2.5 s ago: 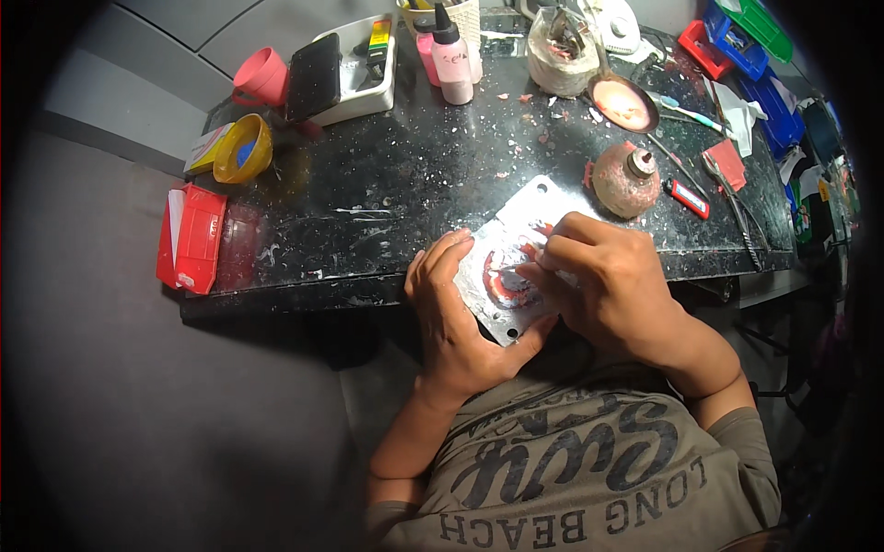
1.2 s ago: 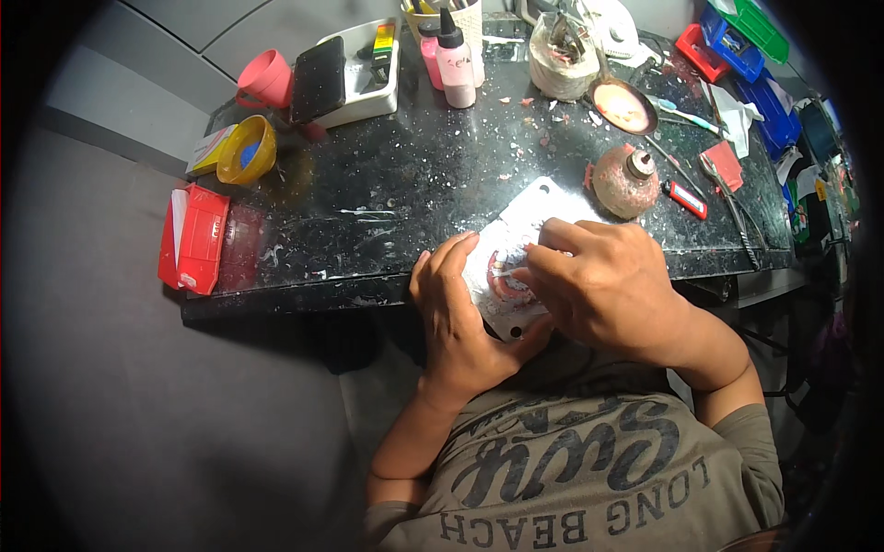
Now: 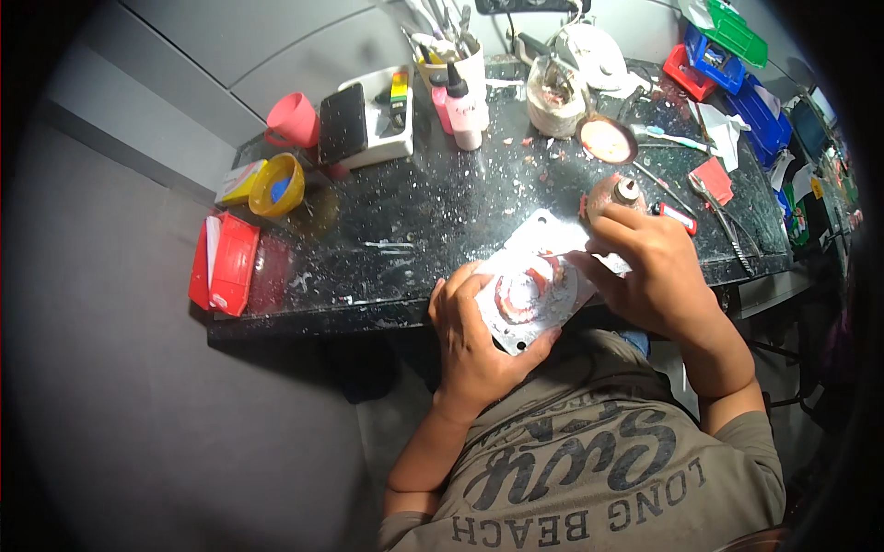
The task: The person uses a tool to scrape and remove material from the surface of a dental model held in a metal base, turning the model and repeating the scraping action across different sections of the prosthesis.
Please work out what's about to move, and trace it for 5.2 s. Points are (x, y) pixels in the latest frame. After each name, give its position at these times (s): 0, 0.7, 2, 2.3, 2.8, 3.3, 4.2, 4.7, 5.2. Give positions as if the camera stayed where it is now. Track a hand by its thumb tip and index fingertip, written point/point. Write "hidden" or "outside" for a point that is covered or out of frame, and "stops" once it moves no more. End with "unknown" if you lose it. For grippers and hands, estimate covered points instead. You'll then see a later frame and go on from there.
metal flask base with dental model: (532, 286) (510, 269) (488, 241) (495, 245) (494, 244) (490, 239) (516, 242) (518, 253) (515, 253)
left hand: (551, 330)/(489, 271) (520, 311)/(469, 269) (493, 275)/(444, 223) (502, 281)/(451, 231) (501, 278)/(451, 227) (494, 272)/(443, 217) (519, 281)/(466, 217) (527, 297)/(472, 226) (522, 302)/(469, 229)
right hand: (579, 259)/(603, 254) (685, 221)/(696, 229) (677, 215)/(689, 221) (682, 219)/(693, 227) (675, 211)/(687, 217) (669, 220)/(678, 230) (687, 215)/(697, 234) (689, 222)/(698, 242) (691, 222)/(698, 241)

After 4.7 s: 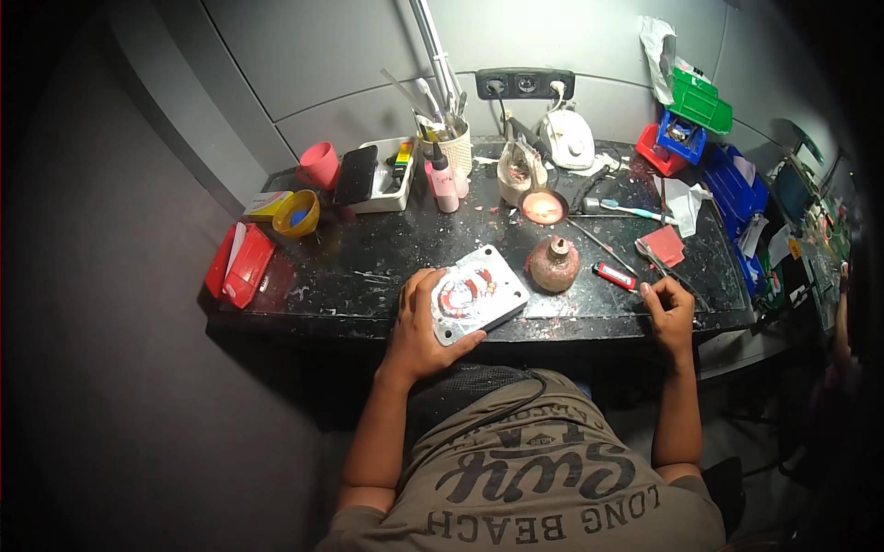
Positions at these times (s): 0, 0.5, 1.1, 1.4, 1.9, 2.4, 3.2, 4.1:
metal flask base with dental model: (474, 294) (471, 294) (495, 327) (514, 324) (516, 322) (517, 322) (516, 323) (501, 327)
thin metal scraping tool: hidden hidden (587, 316) (534, 334) (527, 331) (529, 324) (527, 319) (561, 316)
left hand: (478, 333)/(438, 267) (473, 336)/(436, 270) (499, 366)/(473, 279) (538, 347)/(497, 276) (535, 348)/(499, 286) (536, 350)/(499, 283) (542, 350)/(498, 284) (501, 351)/(485, 275)
right hand: (641, 281)/(650, 299) (642, 280)/(650, 298) (609, 313)/(617, 311) (548, 331)/(568, 332) (538, 332)/(556, 330) (538, 326)/(558, 330) (536, 322)/(554, 322) (582, 305)/(599, 306)

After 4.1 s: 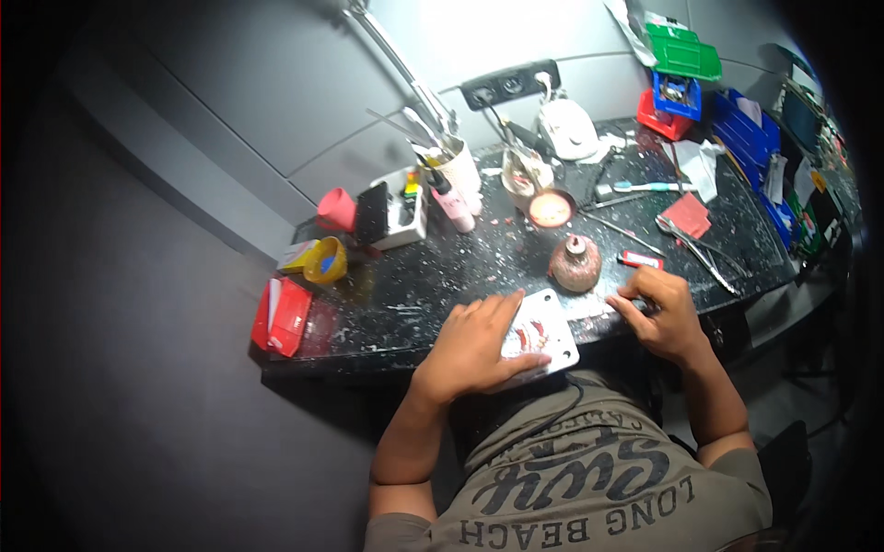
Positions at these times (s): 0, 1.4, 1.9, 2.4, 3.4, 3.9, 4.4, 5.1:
metal flask base with dental model: (535, 337) (542, 342) (532, 375) (520, 377) stops
thin metal scraping tool: (593, 315) hidden hidden (533, 379) stops
left hand: (538, 360)/(512, 287) (503, 301)/(492, 326) (489, 362)/(477, 388) (524, 385)/(490, 380) (526, 380)/(495, 384) stops
right hand: (612, 300)/(629, 297) (574, 327)/(571, 305) (553, 351)/(549, 337) (541, 380)/(562, 380) stops

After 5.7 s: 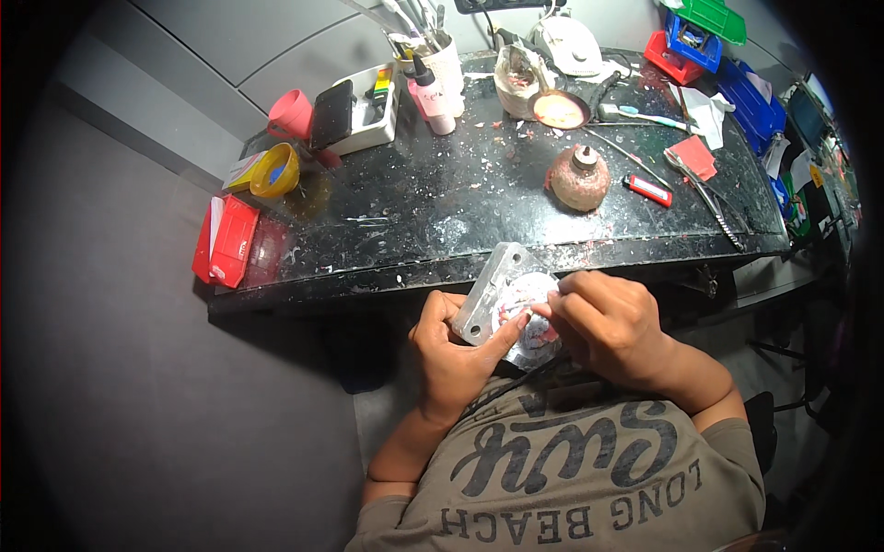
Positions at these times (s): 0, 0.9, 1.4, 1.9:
metal flask base with dental model: (514, 306) (505, 304) (513, 300) (481, 283)
thin metal scraping tool: (528, 306) (516, 304) (541, 292) (585, 246)
left hand: (523, 314)/(478, 311) (519, 328)/(464, 308) (514, 313)/(469, 295) (430, 281)/(423, 287)
right hand: (543, 310)/(560, 305) (530, 315)/(541, 304) (555, 283)/(576, 283) (608, 245)/(625, 242)

